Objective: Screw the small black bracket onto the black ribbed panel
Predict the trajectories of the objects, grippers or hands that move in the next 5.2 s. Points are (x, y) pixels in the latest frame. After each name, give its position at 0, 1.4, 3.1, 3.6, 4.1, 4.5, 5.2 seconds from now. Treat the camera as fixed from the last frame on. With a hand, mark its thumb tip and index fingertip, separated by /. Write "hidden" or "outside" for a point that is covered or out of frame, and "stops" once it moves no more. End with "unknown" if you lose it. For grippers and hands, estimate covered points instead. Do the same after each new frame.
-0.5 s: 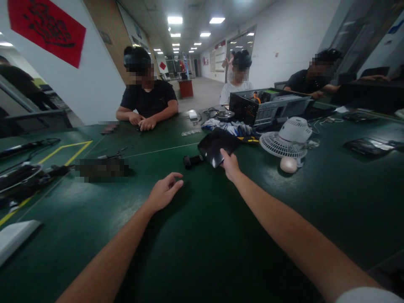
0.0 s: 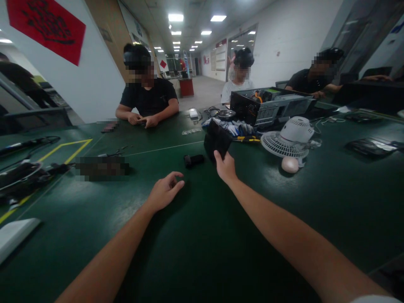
black ribbed panel: (217, 143) (192, 156) (172, 178) (175, 184) (178, 189) (178, 188) (162, 220)
small black bracket: (194, 160) (162, 167) hidden hidden hidden hidden hidden
left hand: (184, 182)/(183, 178) (167, 173)/(164, 164) unknown
right hand: (215, 150)/(214, 154) (197, 179)/(195, 167) (173, 217)/(173, 181) (203, 167)/(200, 157) (234, 144)/(232, 147) (230, 146)/(228, 147) (224, 149)/(223, 148)

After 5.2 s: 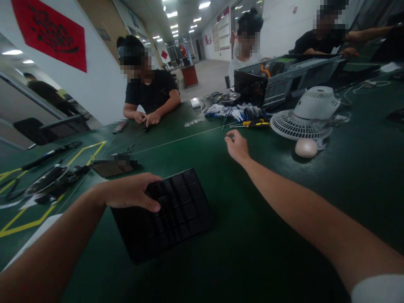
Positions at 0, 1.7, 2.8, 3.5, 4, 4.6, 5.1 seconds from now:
black ribbed panel: (163, 215) (162, 179) hidden hidden (197, 173) (194, 180) (194, 182)
left hand: (161, 213)/(170, 204) (165, 176)/(166, 170) unknown
right hand: (226, 138)/(225, 137) (293, 138)/(292, 135) (174, 193)/(171, 179) (234, 133)/(234, 128) (228, 127)/(225, 129) (234, 140)/(231, 139) (236, 159)/(233, 158)

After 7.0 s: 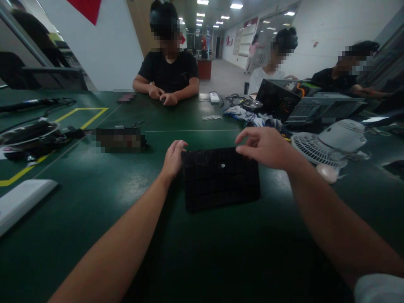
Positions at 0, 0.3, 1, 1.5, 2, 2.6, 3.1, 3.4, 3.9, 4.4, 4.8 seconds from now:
yellow and black screwdriver: (271, 135) (269, 133) (256, 148) (278, 161) (268, 176) (252, 173) (247, 166) (241, 157) (227, 154) (224, 147) (243, 145)
small silver screw: (223, 166) (223, 166) (223, 166) (223, 166) (223, 166) (223, 166) (223, 166) (224, 164) (223, 159) (219, 155) (218, 154)
left hand: (182, 139)/(186, 146) (184, 139)/(185, 146) (183, 140)/(184, 145) (174, 137)/(182, 145) (173, 137)/(180, 145) (173, 137)/(179, 144) (176, 136)/(183, 142) (194, 168)/(185, 161) (199, 167)/(190, 153) (198, 162)/(190, 150) (199, 163)/(192, 152)
right hand: (239, 148)/(238, 145) (272, 134)/(272, 126) (259, 150)/(258, 148) (282, 170)/(286, 163) (292, 189)/(284, 186) (275, 184)/(264, 182) (267, 174)/(256, 170) (265, 162)/(253, 159) (247, 141)/(233, 143) (244, 136)/(235, 140) (256, 145)/(246, 145)

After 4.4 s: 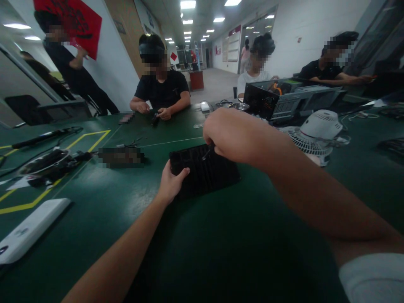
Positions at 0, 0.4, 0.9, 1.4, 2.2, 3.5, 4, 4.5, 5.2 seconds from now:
yellow and black screwdriver: (209, 151) (221, 147) (220, 149) (221, 146) (223, 150) (219, 146) (218, 147) (222, 158) (223, 145)
right hand: (217, 141)/(212, 144) (229, 146)/(223, 147) (228, 149)/(223, 149) (230, 144)/(223, 144) (230, 147)/(226, 148) (224, 145)/(222, 145) (224, 145)/(220, 147) (226, 158)/(227, 153) (233, 145)/(225, 144)

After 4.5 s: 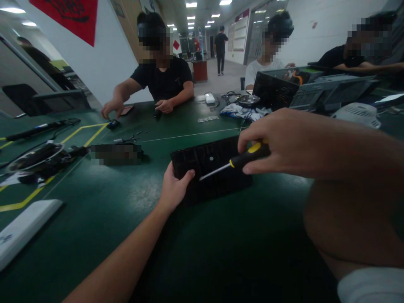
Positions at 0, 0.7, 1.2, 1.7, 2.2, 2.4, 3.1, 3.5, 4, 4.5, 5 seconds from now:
yellow and black screwdriver: (235, 162) (238, 146) (236, 148) (236, 147) (234, 149) (240, 144) (235, 145) (234, 145) (234, 146) (239, 152) (234, 145)
right hand: (242, 163)/(242, 156) (252, 146)/(241, 144) (252, 147)/(238, 149) (251, 146)/(238, 146) (244, 146)/(237, 148) (248, 143)/(241, 140) (243, 145)/(238, 143) (241, 144)/(237, 142) (241, 144)/(241, 143) (246, 145)/(242, 144) (243, 143)/(236, 142)

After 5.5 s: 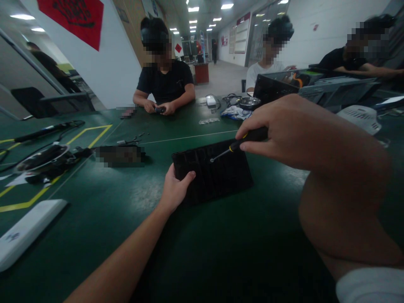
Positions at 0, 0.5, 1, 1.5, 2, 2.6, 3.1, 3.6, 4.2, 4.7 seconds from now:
yellow and black screwdriver: (234, 146) (236, 146) (231, 149) (232, 149) (234, 150) (242, 159) (237, 147) (236, 147) (238, 150) (245, 150)
right hand: (243, 143)/(237, 143) (246, 140)/(239, 142) (246, 145)/(234, 147) (246, 147)/(235, 147) (246, 148)/(237, 145) (256, 155)/(252, 150) (247, 145)/(243, 145) (243, 145)/(239, 144) (244, 147)/(240, 146) (258, 150)/(252, 146)

